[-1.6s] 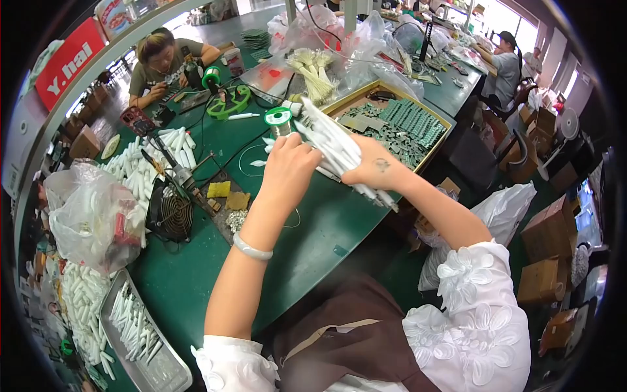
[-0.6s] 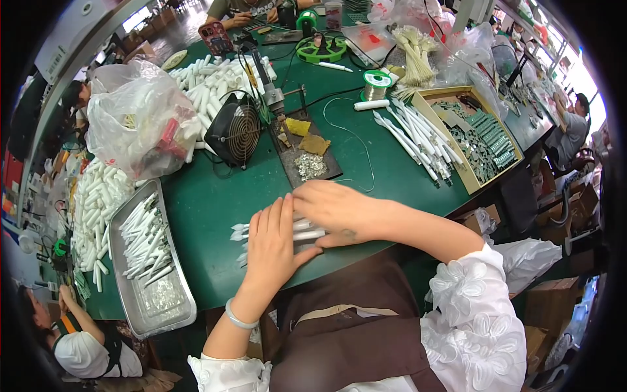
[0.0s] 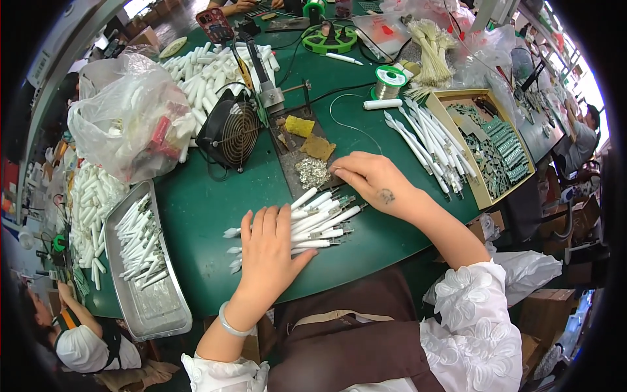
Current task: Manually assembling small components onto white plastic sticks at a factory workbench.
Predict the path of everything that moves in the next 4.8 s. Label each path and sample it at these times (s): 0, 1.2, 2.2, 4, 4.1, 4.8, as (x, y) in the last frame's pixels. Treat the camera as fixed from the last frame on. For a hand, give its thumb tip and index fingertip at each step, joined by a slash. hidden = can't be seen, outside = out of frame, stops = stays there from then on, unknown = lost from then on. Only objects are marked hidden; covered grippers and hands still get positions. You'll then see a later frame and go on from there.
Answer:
white flame-tipped plastic stick: (286, 209) (267, 206) (276, 204) (282, 202) (282, 202) (280, 186)
thin silver solder wire: (370, 136) (351, 124) (339, 117) (340, 119) (340, 118) (346, 110)
left hand: (310, 251)/(288, 207) (281, 207)/(280, 199) (295, 197)/(297, 194) (291, 185)/(293, 188) (290, 184)/(293, 187) (290, 167)/(295, 173)
right hand: (340, 179)/(336, 172) (309, 198)/(306, 191) (316, 191)/(309, 184) (314, 188)/(314, 177) (315, 185)/(316, 174) (311, 170)/(315, 167)

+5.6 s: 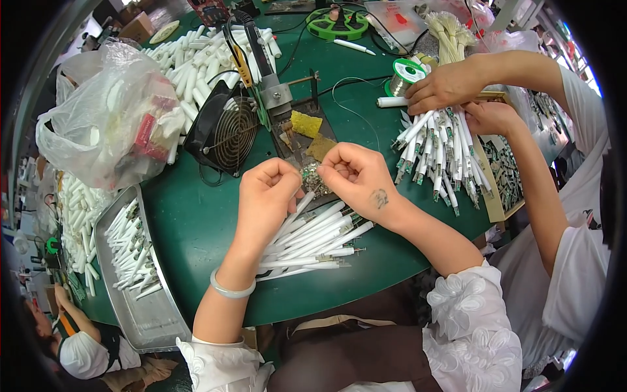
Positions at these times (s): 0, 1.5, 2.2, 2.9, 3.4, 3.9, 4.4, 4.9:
white flame-tipped plastic stick: (284, 200) (282, 196) (214, 223) (207, 216) stops
white flame-tipped plastic stick: (292, 218) (292, 218) (292, 218) (280, 216) (281, 217) (281, 216) (285, 211) (282, 202)
thin silver solder wire: (370, 125) (363, 122) (356, 120) stops
left hand: (296, 176)/(299, 183) (296, 173)/(296, 176) (234, 207)/(233, 204) (298, 210)/(295, 200) (304, 210)/(303, 203) (301, 200)/(302, 202) (295, 190)/(294, 195) (296, 174)/(292, 180)
right hand: (321, 172)/(327, 171) (316, 176)/(324, 175) (331, 187)/(329, 179) (323, 197)/(319, 188) (322, 200)/(319, 194) (322, 202)/(317, 197) (326, 194)/(329, 186) (318, 179)/(323, 176)

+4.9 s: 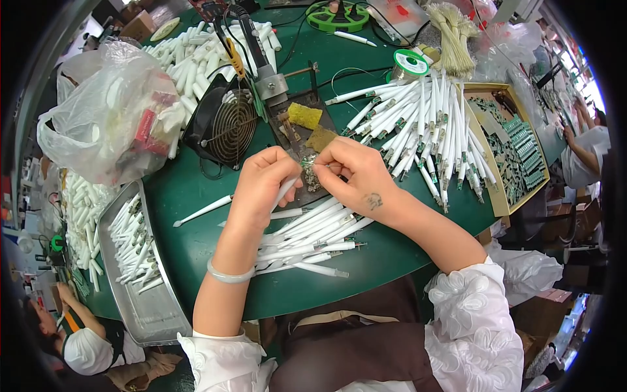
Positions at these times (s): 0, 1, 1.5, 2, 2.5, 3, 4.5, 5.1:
white flame-tipped plastic stick: (280, 194) (284, 197) (281, 193) (280, 192) (273, 191) (282, 192) (202, 233) (202, 216)
left hand: (295, 166)/(291, 172) (299, 172)/(293, 179) (296, 166)/(292, 172) (296, 164)/(292, 170) (285, 167)/(282, 175) (295, 165)/(291, 171) (222, 218)/(219, 212) (284, 218)/(280, 210)

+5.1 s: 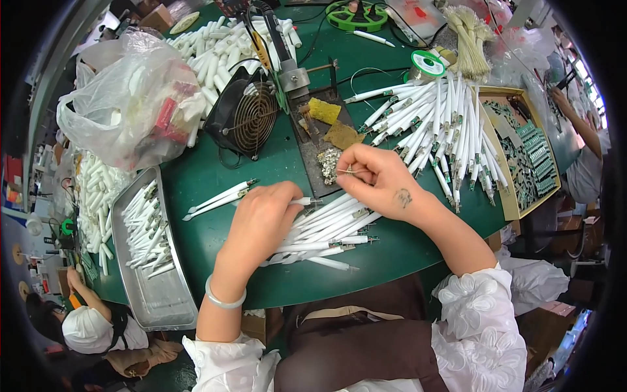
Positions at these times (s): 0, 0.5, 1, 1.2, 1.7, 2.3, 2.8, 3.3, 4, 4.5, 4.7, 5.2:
white flame-tipped plastic stick: (280, 202) (293, 207) (295, 203) (295, 202) (298, 195) (297, 194) (297, 194) (297, 189) (298, 184) (298, 183) (297, 183) (291, 181)
left hand: (299, 209)/(295, 201) (314, 204)/(311, 196) (320, 195)/(316, 191) (318, 193)/(317, 191) (315, 175)/(313, 176) (316, 170)/(311, 171) (315, 167)/(310, 170) (313, 162)/(307, 165) (314, 159)/(306, 164) (312, 159)/(305, 163) (311, 157)/(305, 161) (303, 156)/(297, 161)
right hand: (342, 181)/(346, 173) (335, 196)/(331, 187) (334, 190)/(332, 180) (334, 191)/(331, 181) (333, 176)/(337, 167) (329, 170)/(335, 164) (329, 167)/(336, 163) (332, 159)/(338, 157) stops

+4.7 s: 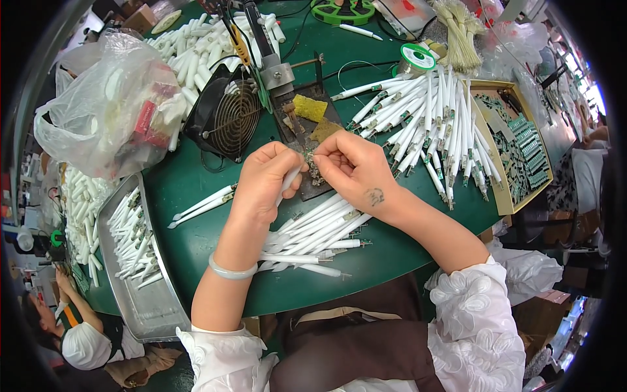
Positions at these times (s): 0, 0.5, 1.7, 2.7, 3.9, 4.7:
white flame-tipped plastic stick: (285, 186) (278, 184) (217, 218) stops
left hand: (298, 157)/(293, 162) (290, 156)/(284, 161) (298, 209)/(294, 202) (308, 210)/(305, 203) stops
right hand: (319, 162)/(322, 159) (323, 162)/(326, 159) (324, 202)/(323, 191) (324, 204)/(320, 193) stops

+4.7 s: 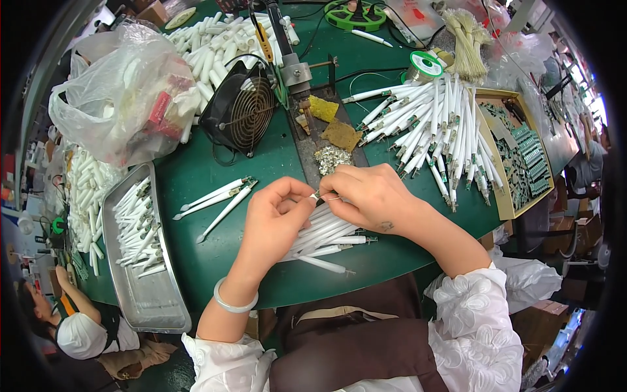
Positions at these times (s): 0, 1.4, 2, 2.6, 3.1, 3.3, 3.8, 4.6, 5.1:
white flame-tipped plastic stick: (291, 212) (292, 211) (293, 207) (296, 196) (299, 181) (299, 181) (298, 182) (296, 179) (288, 179)
left hand: (313, 203)/(312, 201) (311, 201)/(314, 198) (312, 196)/(312, 196) (309, 172)/(308, 176) (312, 158)/(312, 162) (312, 156)/(310, 161) (309, 160)/(308, 163) (309, 153)/(308, 158) (299, 156)/(298, 161)
right hand: (332, 199)/(329, 193) (331, 199)/(330, 193) (328, 195)/(329, 188) (335, 174)/(340, 167) (332, 163)/(338, 160) (330, 163)/(337, 159) (332, 164)/(339, 161) (329, 162)/(334, 157) (335, 159)/(340, 158)

